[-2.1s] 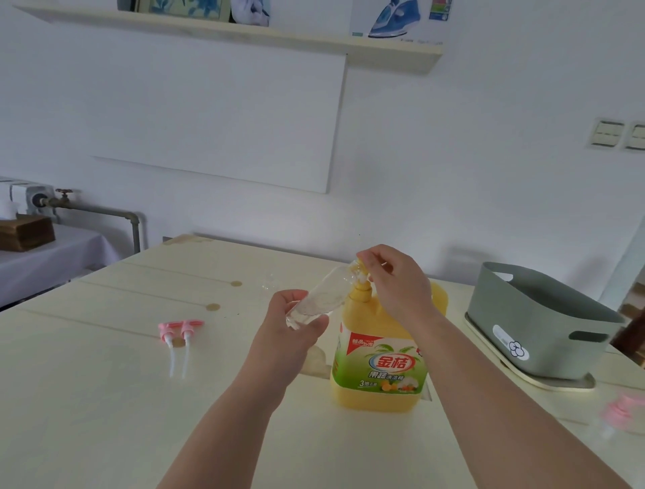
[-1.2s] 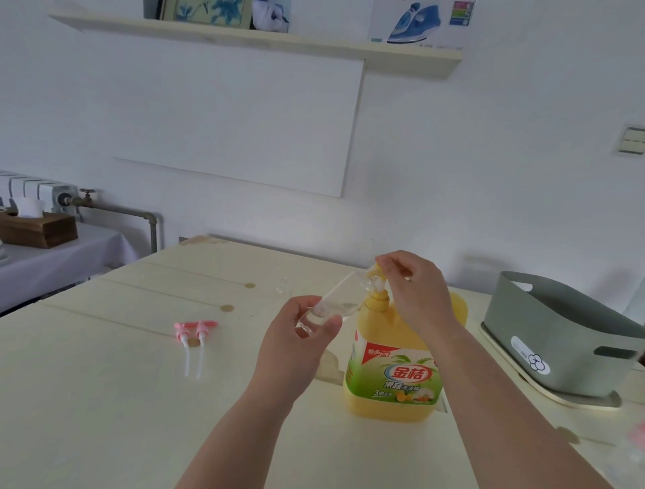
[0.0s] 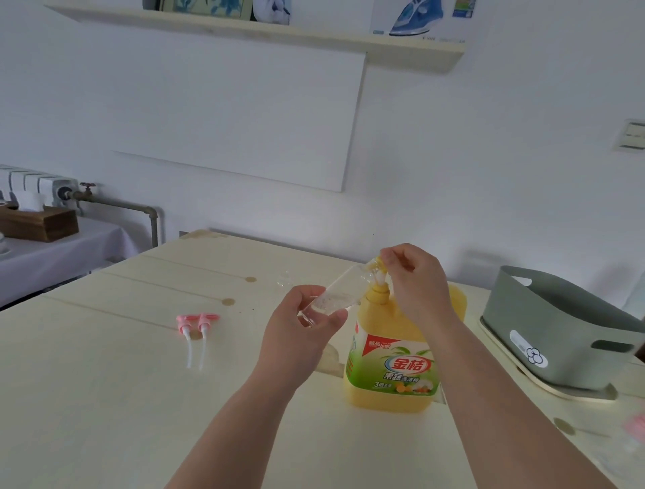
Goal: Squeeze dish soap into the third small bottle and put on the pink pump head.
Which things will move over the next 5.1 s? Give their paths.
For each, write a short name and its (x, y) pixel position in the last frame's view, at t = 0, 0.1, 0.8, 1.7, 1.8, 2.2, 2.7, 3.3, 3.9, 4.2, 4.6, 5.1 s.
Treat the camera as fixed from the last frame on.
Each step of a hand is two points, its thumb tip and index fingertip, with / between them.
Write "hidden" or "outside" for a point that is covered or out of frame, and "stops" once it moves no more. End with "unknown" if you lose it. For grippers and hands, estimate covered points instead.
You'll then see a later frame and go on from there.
left hand: (342, 307)/(329, 291) (341, 308)/(326, 289) (334, 305)/(321, 286) (334, 310)/(319, 289) (334, 310)/(319, 289) (335, 308)/(322, 289) (337, 307)/(323, 286) (333, 303)/(318, 282) (331, 301)/(317, 281) (329, 304)/(316, 283) (334, 305)/(321, 285) (335, 305)/(320, 285)
right hand: (386, 247)/(378, 255) (384, 248)/(379, 261) (386, 253)/(378, 259) (386, 255)/(380, 267) (387, 252)/(379, 261) (380, 257)/(382, 271) (380, 255)/(379, 267) (380, 255)/(378, 267) (381, 253)/(377, 260) (379, 256)/(379, 266) (380, 255)/(380, 267) (382, 250)/(378, 259)

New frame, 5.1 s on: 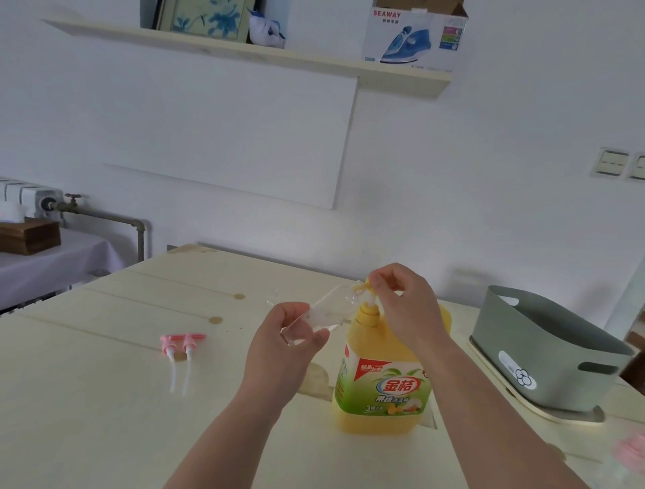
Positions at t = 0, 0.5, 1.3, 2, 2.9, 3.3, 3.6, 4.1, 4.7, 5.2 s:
left hand: (326, 328)/(311, 308) (327, 331)/(313, 311) (327, 328)/(314, 308) (326, 333)/(314, 314) (329, 331)/(317, 314) (328, 336)/(317, 318) (327, 333)/(316, 314) (329, 333)/(319, 316) (331, 335)/(320, 316) (335, 345)/(318, 316)

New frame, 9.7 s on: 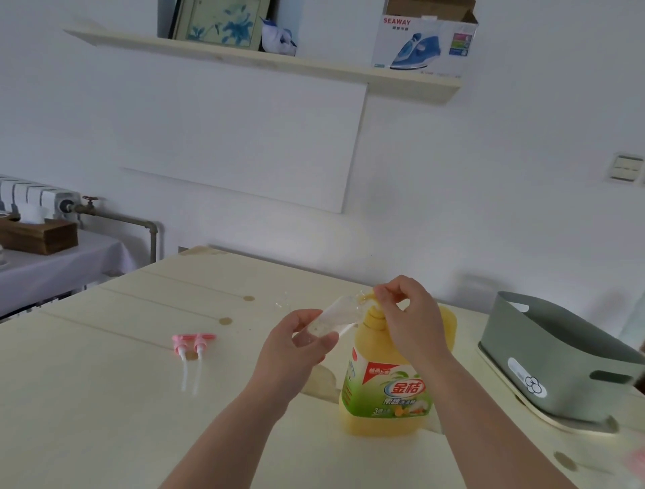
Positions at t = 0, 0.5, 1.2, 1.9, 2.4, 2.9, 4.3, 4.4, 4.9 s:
small clear plastic bottle: (334, 319) (333, 313) (329, 311) (324, 310) (324, 312) (327, 313) (325, 320) (326, 321) (328, 327)
left hand: (336, 334)/(328, 316) (331, 330)/(327, 306) (316, 309)/(316, 308) (311, 306)/(313, 304) (311, 309)/(312, 303) (312, 311)/(311, 304) (311, 319)/(315, 315) (311, 323)/(315, 317) (315, 332)/(320, 327)

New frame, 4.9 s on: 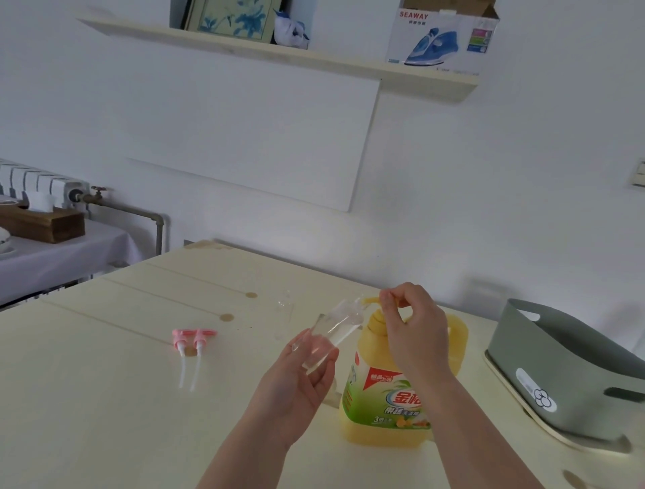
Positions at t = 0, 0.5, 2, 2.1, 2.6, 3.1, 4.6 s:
left hand: (316, 335)/(322, 329) (319, 337)/(327, 336) (317, 339)/(329, 340) (318, 338)/(331, 339) (319, 337)/(329, 333) (318, 340)/(324, 332) (318, 335)/(323, 326)

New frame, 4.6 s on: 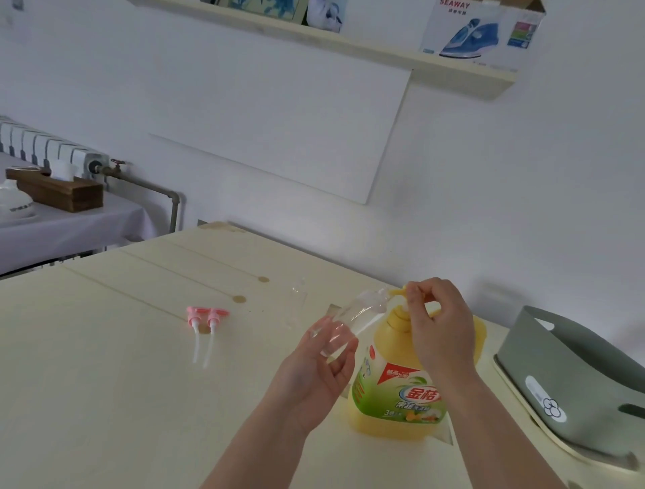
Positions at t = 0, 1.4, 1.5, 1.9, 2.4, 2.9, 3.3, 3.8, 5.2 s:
small clear plastic bottle: (355, 320) (349, 323) (350, 327) (363, 328) (342, 324) (286, 352) (281, 385) (261, 407) (260, 387)
pink pump head with tube: (193, 318) (193, 318) (193, 318) (193, 318) (193, 318) (193, 318) (193, 318) (193, 318) (255, 270)
left hand: (339, 324)/(342, 315) (336, 332)/(349, 334) (337, 334)/(350, 334) (350, 335)/(369, 334) (323, 332)/(338, 340) (271, 356)/(293, 356) (230, 364)/(237, 358) (196, 348)/(200, 339) (260, 277)/(267, 259)
right hand: (410, 284)/(408, 294) (413, 282)/(410, 291) (413, 282)/(410, 291) (413, 283)/(411, 291) (417, 277)/(411, 282) (314, 311)/(308, 305) (286, 345)/(288, 343) (263, 374)/(272, 367) (240, 409)/(251, 386)

